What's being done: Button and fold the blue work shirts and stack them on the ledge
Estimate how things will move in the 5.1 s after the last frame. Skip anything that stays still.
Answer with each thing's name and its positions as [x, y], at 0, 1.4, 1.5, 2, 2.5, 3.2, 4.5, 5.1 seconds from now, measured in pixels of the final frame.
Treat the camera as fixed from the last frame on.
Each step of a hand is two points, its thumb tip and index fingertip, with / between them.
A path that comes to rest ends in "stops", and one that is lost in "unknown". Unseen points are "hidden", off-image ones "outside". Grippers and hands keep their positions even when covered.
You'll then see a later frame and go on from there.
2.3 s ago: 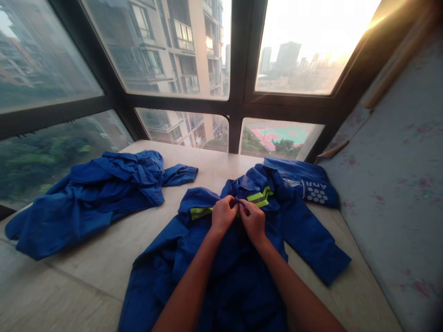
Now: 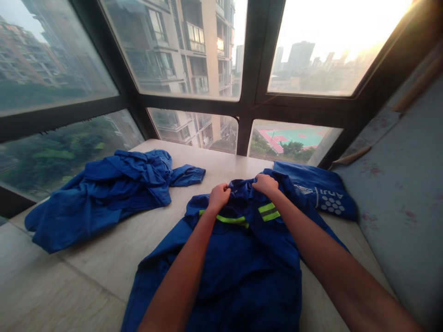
blue work shirt with yellow reflective stripes: [239, 263] [239, 275] [240, 275] [240, 278] [240, 279] [240, 272] [234, 260] [246, 298]
left hand: [234, 187]/[233, 189] [227, 187]/[226, 193] [226, 189]/[225, 194] [230, 200]/[231, 198] [232, 204]/[230, 212] [219, 198]/[222, 197] [207, 191]/[209, 193] [179, 117]/[179, 120]
right hand: [253, 186]/[255, 186] [271, 182]/[275, 187] [274, 182]/[275, 188] [273, 193]/[270, 195] [272, 188]/[275, 195] [279, 184]/[271, 177] [267, 177]/[264, 177] outside/[423, 75]

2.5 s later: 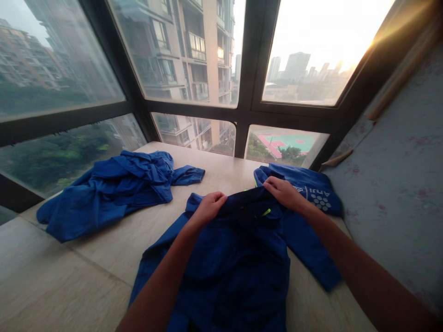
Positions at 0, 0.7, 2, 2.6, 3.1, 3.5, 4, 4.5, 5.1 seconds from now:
blue work shirt with yellow reflective stripes: [234, 258] [234, 255] [229, 246] [236, 254] outside hidden [241, 238] [238, 199] [241, 218]
left hand: [228, 198]/[226, 205] [217, 193]/[220, 193] [206, 188]/[208, 190] [188, 122]/[187, 124] [78, 21]/[83, 38] unknown
right hand: [263, 184]/[266, 190] [270, 181]/[263, 175] [260, 176]/[258, 176] [372, 100]/[361, 96] unknown

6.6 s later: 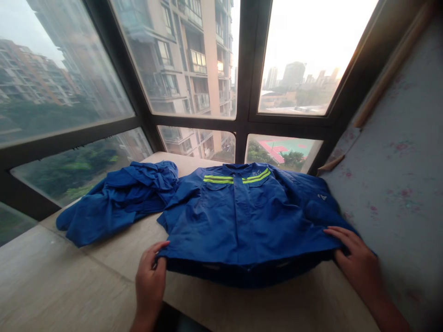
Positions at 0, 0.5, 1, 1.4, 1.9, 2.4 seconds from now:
blue work shirt with yellow reflective stripes: [242, 214] [245, 228] [245, 232] [241, 230] [240, 220] [236, 220]
left hand: [161, 257]/[166, 245] [153, 307]/[170, 288] [159, 310]/[175, 292] [216, 263]/[223, 252] unknown
right hand: [339, 247]/[327, 232] [349, 294]/[331, 277] [339, 293]/[327, 281] [247, 202]/[245, 203] [234, 180]/[236, 180] [233, 182]/[232, 177]

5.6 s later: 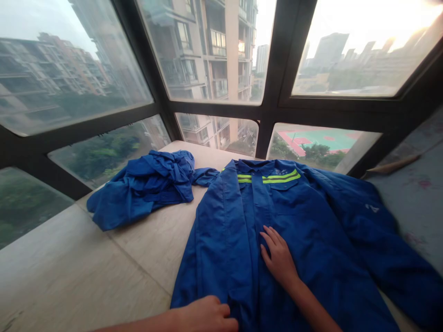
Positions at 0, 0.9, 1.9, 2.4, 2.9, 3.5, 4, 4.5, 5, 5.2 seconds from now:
blue work shirt with yellow reflective stripes: hidden [269, 234] [268, 235] [269, 234] [268, 231] [259, 228] [261, 230] [263, 230] [269, 241] [272, 247]
right hand: [265, 246]/[260, 233] [244, 306]/[251, 271] [274, 287]/[269, 274] unknown

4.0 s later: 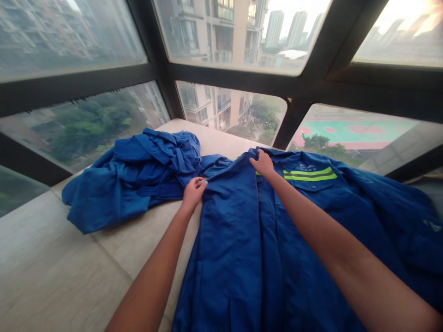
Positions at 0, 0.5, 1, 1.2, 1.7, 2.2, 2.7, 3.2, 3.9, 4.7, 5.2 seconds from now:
blue work shirt with yellow reflective stripes: [284, 238] [295, 245] [324, 276] [337, 293] [337, 293] [299, 255] [290, 239] [284, 238] [281, 248] stops
left hand: [207, 184]/[205, 181] [201, 287]/[194, 268] [180, 294]/[182, 268] [186, 303]/[187, 276] outside/[247, 296] [211, 187]/[217, 181] [223, 165]/[222, 158] [235, 165]/[233, 164] [226, 245]/[223, 224] [252, 303]/[255, 272] [242, 291]/[246, 264]
right hand: [251, 160]/[257, 152] [254, 329]/[251, 283] outside/[227, 323] outside/[289, 311] outside/[335, 320] [327, 304]/[322, 283] [296, 291]/[287, 272] [300, 291]/[290, 273] [299, 293]/[287, 272] [305, 289]/[291, 267] outside

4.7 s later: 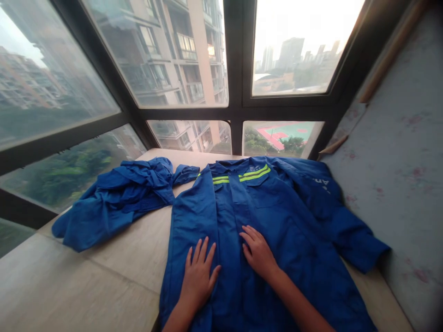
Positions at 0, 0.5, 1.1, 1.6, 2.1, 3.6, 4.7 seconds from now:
left hand: [217, 266]/[217, 245] [210, 262]/[212, 242] [230, 278]/[236, 259] [229, 259]/[233, 257] [232, 253]/[234, 253] [245, 241]/[246, 224] [246, 236]/[246, 226]
right hand: [249, 244]/[240, 234] [298, 282]/[293, 261] [246, 317]/[246, 311] [238, 257]/[239, 260] [247, 256]/[245, 260] [259, 288]/[248, 269] [371, 122]/[360, 121]

